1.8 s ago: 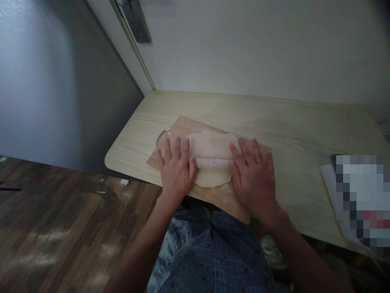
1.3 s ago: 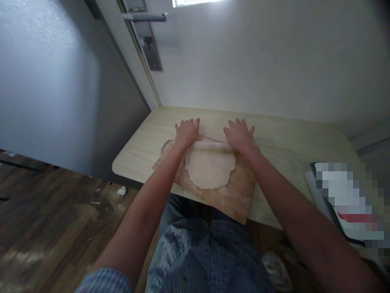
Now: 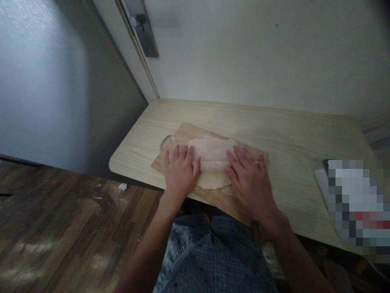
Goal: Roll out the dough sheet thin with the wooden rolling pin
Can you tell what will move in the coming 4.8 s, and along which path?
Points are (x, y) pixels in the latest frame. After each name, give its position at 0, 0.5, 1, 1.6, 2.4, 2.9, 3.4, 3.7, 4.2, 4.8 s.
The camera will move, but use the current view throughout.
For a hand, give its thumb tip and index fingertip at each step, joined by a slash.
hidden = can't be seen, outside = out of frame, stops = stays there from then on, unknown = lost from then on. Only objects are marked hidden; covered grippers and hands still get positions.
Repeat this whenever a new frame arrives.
wooden rolling pin: (216, 165) (213, 149) (216, 175) (214, 155) (221, 154) (229, 144) (230, 155) (228, 162) (222, 161) (240, 136)
left hand: (198, 158)/(193, 147) (198, 131)/(193, 129) (198, 178)/(191, 157) (197, 147)/(191, 137) (201, 156)/(202, 152) (221, 129)/(214, 123) (222, 144)/(215, 131) (220, 159)/(212, 139) (187, 163)/(183, 144) (192, 164)/(183, 150)
right hand: (227, 167)/(225, 153) (221, 136)/(222, 130) (233, 185)/(234, 163) (224, 148)/(222, 136) (252, 164)/(245, 157) (246, 140)/(245, 135) (243, 161)/(248, 143) (244, 176)/(248, 153) (244, 175)/(245, 169) (257, 161)/(253, 160)

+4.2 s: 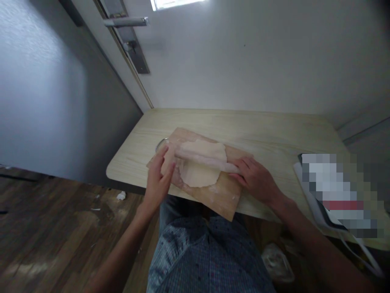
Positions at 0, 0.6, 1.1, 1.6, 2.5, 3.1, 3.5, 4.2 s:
wooden rolling pin: (210, 162) (225, 139) (225, 138) (226, 138) (224, 140) (226, 140) (223, 141) (206, 159)
flat dough sheet: (203, 163) (203, 163) (202, 163) (202, 162) (201, 153) (201, 152) stops
left hand: (177, 164)/(173, 148) (183, 166)/(174, 154) (183, 157)/(179, 151) (186, 156)/(181, 143) (182, 137)/(181, 131) (219, 173)/(220, 154) (212, 188)/(212, 162) (188, 157)/(186, 147)
right hand: (230, 173)/(232, 168) (240, 159)/(238, 160) (240, 160)/(238, 159) (241, 160)/(238, 161) (241, 161)/(239, 161) (241, 161)/(239, 162) (240, 162)/(239, 162) (217, 158)/(219, 156)

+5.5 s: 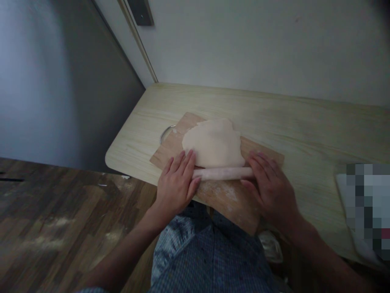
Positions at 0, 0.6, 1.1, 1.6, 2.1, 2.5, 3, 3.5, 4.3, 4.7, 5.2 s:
wooden rolling pin: (222, 173) (222, 171) (221, 150) (221, 157) (220, 166) (221, 171) (222, 183) (220, 178) (218, 152) (218, 161) (221, 176)
left hand: (200, 179)/(197, 155) (204, 165)/(197, 144) (197, 132)/(190, 117) (204, 143)/(196, 124) (204, 157)/(199, 136) (205, 166)/(199, 141) (208, 192)/(200, 163) (207, 182)/(199, 157) (202, 133)/(194, 120) (206, 148)/(199, 129) (208, 175)/(207, 150)
right hand: (242, 182)/(244, 157) (244, 162)/(241, 145) (241, 124)/(242, 116) (237, 137)/(235, 127) (238, 150)/(236, 136) (241, 159)/(236, 141) (242, 181)/(238, 160) (241, 173)/(238, 151) (228, 126)/(230, 115) (229, 139)/(229, 121) (238, 166)/(237, 144)

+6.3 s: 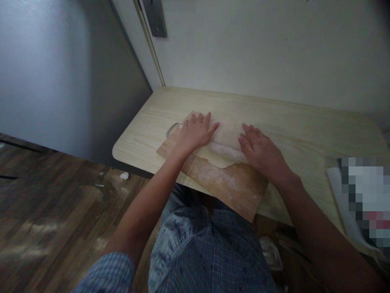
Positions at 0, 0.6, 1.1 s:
wooden rolling pin: (227, 151) (227, 152) (223, 159)
left hand: (218, 124)/(210, 113) (219, 125)/(211, 110) (213, 138)/(206, 120)
right hand: (241, 139)/(242, 126) (242, 141)/(239, 129) (238, 153)/(235, 137)

